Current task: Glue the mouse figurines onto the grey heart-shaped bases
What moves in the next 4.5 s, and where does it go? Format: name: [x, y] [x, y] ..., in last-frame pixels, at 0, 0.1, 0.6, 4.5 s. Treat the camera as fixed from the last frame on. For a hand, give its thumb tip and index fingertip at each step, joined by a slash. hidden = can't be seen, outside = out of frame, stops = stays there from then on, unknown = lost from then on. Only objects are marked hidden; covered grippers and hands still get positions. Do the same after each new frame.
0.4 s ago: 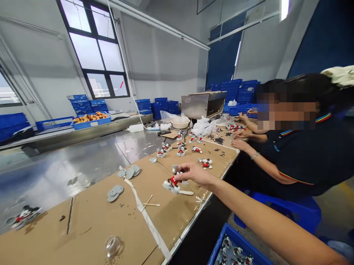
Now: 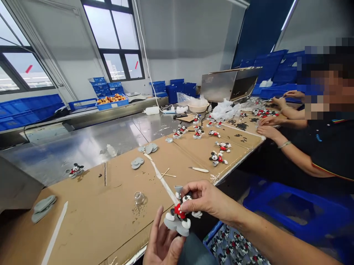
mouse figurine with red shorts: [181, 210] [178, 218] [161, 231] [174, 226]
grey heart-shaped base: [176, 225] [173, 234] [158, 256] outside
left hand: [175, 232]/[163, 208] [177, 235]/[165, 214] [162, 253]/[150, 231] outside/[122, 262]
right hand: [177, 208]/[179, 199] [174, 217]/[175, 206] [173, 243]/[166, 233] [162, 234]/[162, 234]

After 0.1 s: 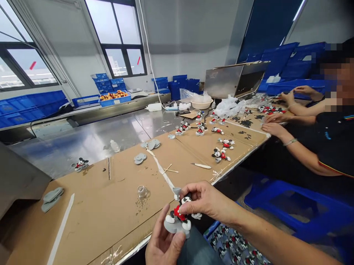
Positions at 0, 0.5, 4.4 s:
mouse figurine with red shorts: [180, 211] [164, 222] [177, 218]
grey heart-shaped base: [176, 226] [161, 245] outside
left hand: [179, 226]/[168, 207] [165, 242]/[153, 223] outside/[127, 250]
right hand: [177, 209]/[177, 200] [175, 234]/[169, 224] [165, 225]/[165, 225]

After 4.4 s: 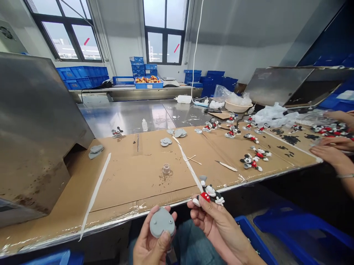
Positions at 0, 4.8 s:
grey heart-shaped base: [162, 223] [132, 185]
thin wooden glue stick: [195, 161] [172, 164]
right hand: [196, 198]/[192, 199] [176, 160]/[173, 164]

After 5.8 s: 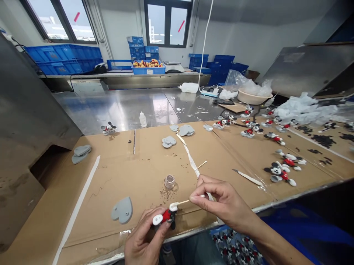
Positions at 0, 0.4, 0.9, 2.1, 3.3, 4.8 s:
thin wooden glue stick: [186, 201] [188, 206] [189, 204] [186, 206] [183, 187] [181, 179]
right hand: [189, 196]/[193, 205] [191, 201]/[190, 209] [195, 198]/[195, 206] [189, 201]/[191, 211] [188, 184]/[189, 190] [187, 178]/[185, 185]

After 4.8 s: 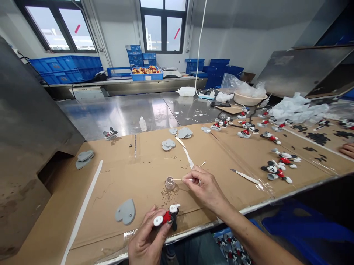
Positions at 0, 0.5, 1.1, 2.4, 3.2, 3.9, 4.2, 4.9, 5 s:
thin wooden glue stick: [180, 180] [175, 202] [171, 213] [178, 180] [171, 214] [171, 215] [177, 185] [174, 205] [172, 212]
left hand: [169, 222]/[162, 212] [168, 222]/[165, 211] [169, 224]/[168, 216] [169, 222]/[166, 213] [169, 224]/[169, 216] stops
right hand: [186, 178]/[185, 185] [182, 196]/[184, 205] [176, 209]/[176, 220] [185, 176]/[184, 184] [178, 206]/[179, 218] [177, 207]/[178, 220] [183, 181]/[184, 190] [181, 198]/[183, 210] [180, 205]/[181, 216]

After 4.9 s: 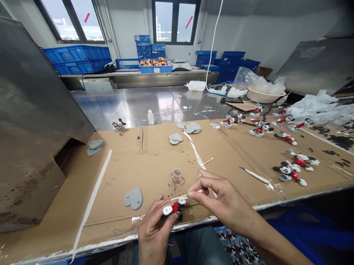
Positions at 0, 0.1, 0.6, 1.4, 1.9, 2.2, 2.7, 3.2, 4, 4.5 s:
thin wooden glue stick: [183, 196] [181, 202] [180, 202] [179, 205] [186, 172] [186, 172] [181, 204] [195, 198] [187, 172] [194, 195]
right hand: [190, 190]/[192, 201] [189, 196]/[190, 207] [187, 197]/[187, 208] [184, 199]/[184, 210] [192, 170]/[191, 177] [192, 170]/[192, 176] [186, 199]/[186, 210] [199, 193]/[201, 203] [193, 170]/[191, 175] [200, 191]/[202, 200]

